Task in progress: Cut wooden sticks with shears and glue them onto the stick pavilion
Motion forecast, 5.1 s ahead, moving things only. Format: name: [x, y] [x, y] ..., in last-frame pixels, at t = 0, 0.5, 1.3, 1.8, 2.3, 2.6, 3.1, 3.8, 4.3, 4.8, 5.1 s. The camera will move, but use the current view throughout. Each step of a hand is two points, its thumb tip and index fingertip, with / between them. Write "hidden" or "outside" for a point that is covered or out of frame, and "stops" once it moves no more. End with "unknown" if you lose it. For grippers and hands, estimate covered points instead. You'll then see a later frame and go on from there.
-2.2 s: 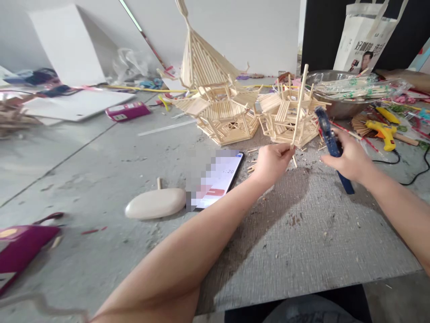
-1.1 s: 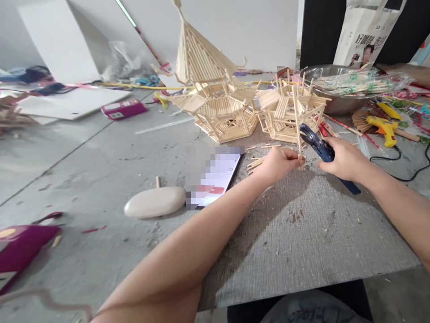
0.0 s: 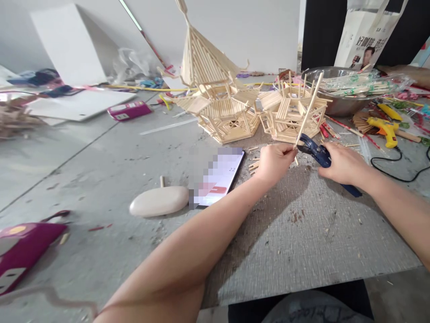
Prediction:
long wooden stick: [308, 113] [322, 118] [322, 121] [318, 126] [315, 128] [315, 128] [321, 123] [327, 122] [326, 124] stops
left hand: [294, 151]/[295, 159] [295, 155]/[296, 163] [297, 155]/[298, 163] [298, 159]/[297, 165] [297, 159]/[297, 166] [297, 159]/[298, 166] [301, 157]/[299, 163] [302, 154]/[299, 159] [301, 154]/[299, 160] [302, 154]/[301, 161] [302, 157]/[301, 163]
right hand: [319, 167]/[320, 152] [316, 170]/[315, 155] [323, 167]/[319, 160] [321, 168]/[322, 165] [320, 168]/[321, 167] [321, 169]/[322, 167] [323, 169]/[318, 157] [325, 171]/[315, 147] stops

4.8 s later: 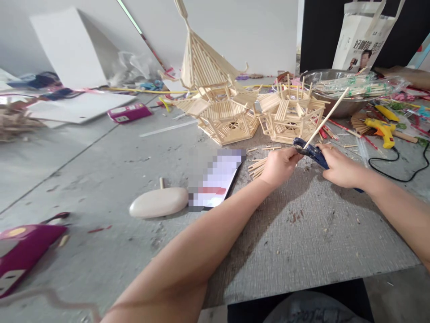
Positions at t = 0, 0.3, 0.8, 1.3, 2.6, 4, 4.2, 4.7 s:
long wooden stick: [323, 122] [321, 124] [326, 124] [328, 127] [311, 122] [333, 144] [324, 146] [323, 146]
short wooden stick: hidden hidden hidden hidden [292, 159] [300, 176] [296, 180] [294, 179]
left hand: [300, 155]/[300, 161] [300, 158]/[300, 163] [299, 154]/[297, 160] [298, 155]/[301, 154] [298, 154]/[294, 166] [310, 167]/[307, 177] [311, 175]/[305, 183] [305, 174]/[303, 178]
right hand: [326, 170]/[313, 148] [326, 170]/[312, 148] [323, 172]/[312, 144] [324, 169]/[309, 142] [326, 163]/[317, 143] [314, 159]/[312, 159] [312, 165]/[310, 166] [311, 164]/[308, 164]

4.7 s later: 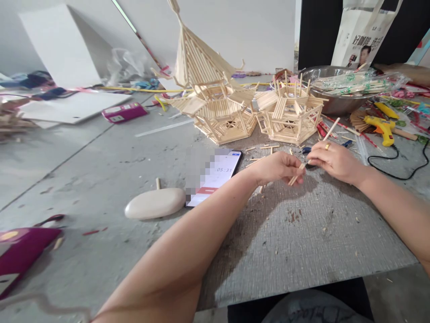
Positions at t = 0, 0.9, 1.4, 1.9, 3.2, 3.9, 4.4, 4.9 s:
long wooden stick: [321, 144] [322, 131] [319, 130] [324, 138] [308, 153] [311, 154] stops
short wooden stick: [293, 179] [296, 165] [296, 165] [277, 165] [303, 165] [306, 166] hidden hidden
left hand: [304, 173]/[302, 177] [298, 165]/[297, 170] [297, 163]/[298, 169] [280, 152]/[279, 159] [308, 166]/[305, 174] [309, 173]/[305, 179] stops
right hand: [310, 163]/[306, 163] [316, 157]/[305, 157] [316, 158]/[305, 159] [314, 156]/[312, 125] [308, 160]/[305, 149] [308, 160]/[307, 164] [308, 160]/[308, 166] [307, 168]/[306, 171]

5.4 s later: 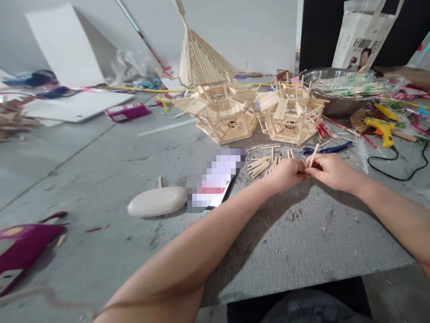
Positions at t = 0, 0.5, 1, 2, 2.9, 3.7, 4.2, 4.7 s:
blue shears: [331, 150] [331, 150] [328, 160] [337, 125] [329, 136] [317, 152] stops
long wooden stick: [313, 158] [316, 154] [295, 136] [296, 127] [293, 125] [303, 128] [307, 133] [308, 133]
left hand: [308, 177]/[305, 182] [310, 175]/[307, 180] [303, 155]/[302, 165] [308, 157]/[308, 164] [300, 149]/[300, 157] [293, 150]/[292, 157] [294, 152]/[292, 158] [294, 154]/[293, 160]
right hand: [307, 170]/[307, 172] [309, 167]/[308, 170] [322, 169]/[335, 162] [336, 142]/[343, 145] [326, 150]/[322, 135] [320, 162]/[317, 141] [320, 163]/[317, 144] [319, 164]/[318, 151]

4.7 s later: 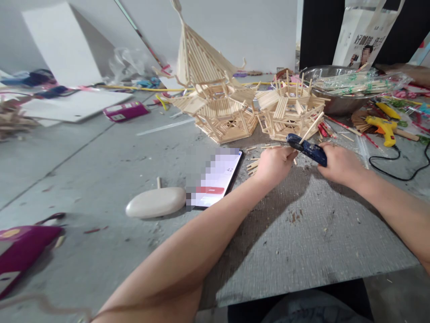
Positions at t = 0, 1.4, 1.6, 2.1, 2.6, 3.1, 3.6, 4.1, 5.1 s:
blue shears: [315, 153] [318, 151] [318, 151] [318, 158] [322, 163] stops
short wooden stick: [294, 160] [294, 156] [294, 156] [288, 152] [291, 152] [290, 151] [295, 154] [293, 154] [288, 154]
left hand: [295, 153]/[293, 159] [292, 154]/[288, 165] [293, 155]/[289, 165] [291, 149]/[293, 152] [295, 152]/[295, 160] [296, 151]/[297, 155] [301, 153]/[301, 159] [301, 152]/[302, 159] [287, 163]/[280, 175]
right hand: [320, 164]/[319, 151] [312, 160]/[322, 143] [311, 160]/[321, 141] [312, 166]/[316, 147] [317, 152]/[318, 146] [316, 141]/[320, 142] [327, 139]/[325, 136] [321, 148]/[317, 145] [334, 136]/[336, 137]

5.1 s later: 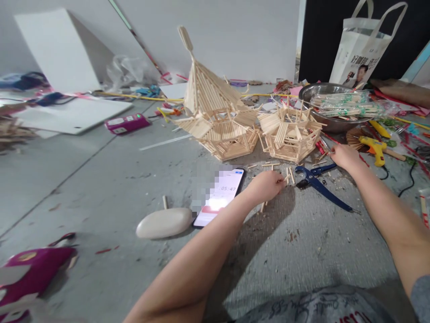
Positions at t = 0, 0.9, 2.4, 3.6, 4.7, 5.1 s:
small unfinished stick pavilion: [290, 135] [290, 135] [290, 144] [293, 152] stops
left hand: [287, 184]/[280, 195] [279, 172]/[277, 179] [281, 158]/[281, 162] [281, 170]/[271, 182] [319, 191]/[318, 199] [317, 186]/[315, 198]
right hand: [330, 154]/[332, 153] [337, 153]/[337, 154] [302, 155]/[307, 148] [324, 173]/[324, 170] [307, 173]/[308, 177] [305, 176]/[304, 183]

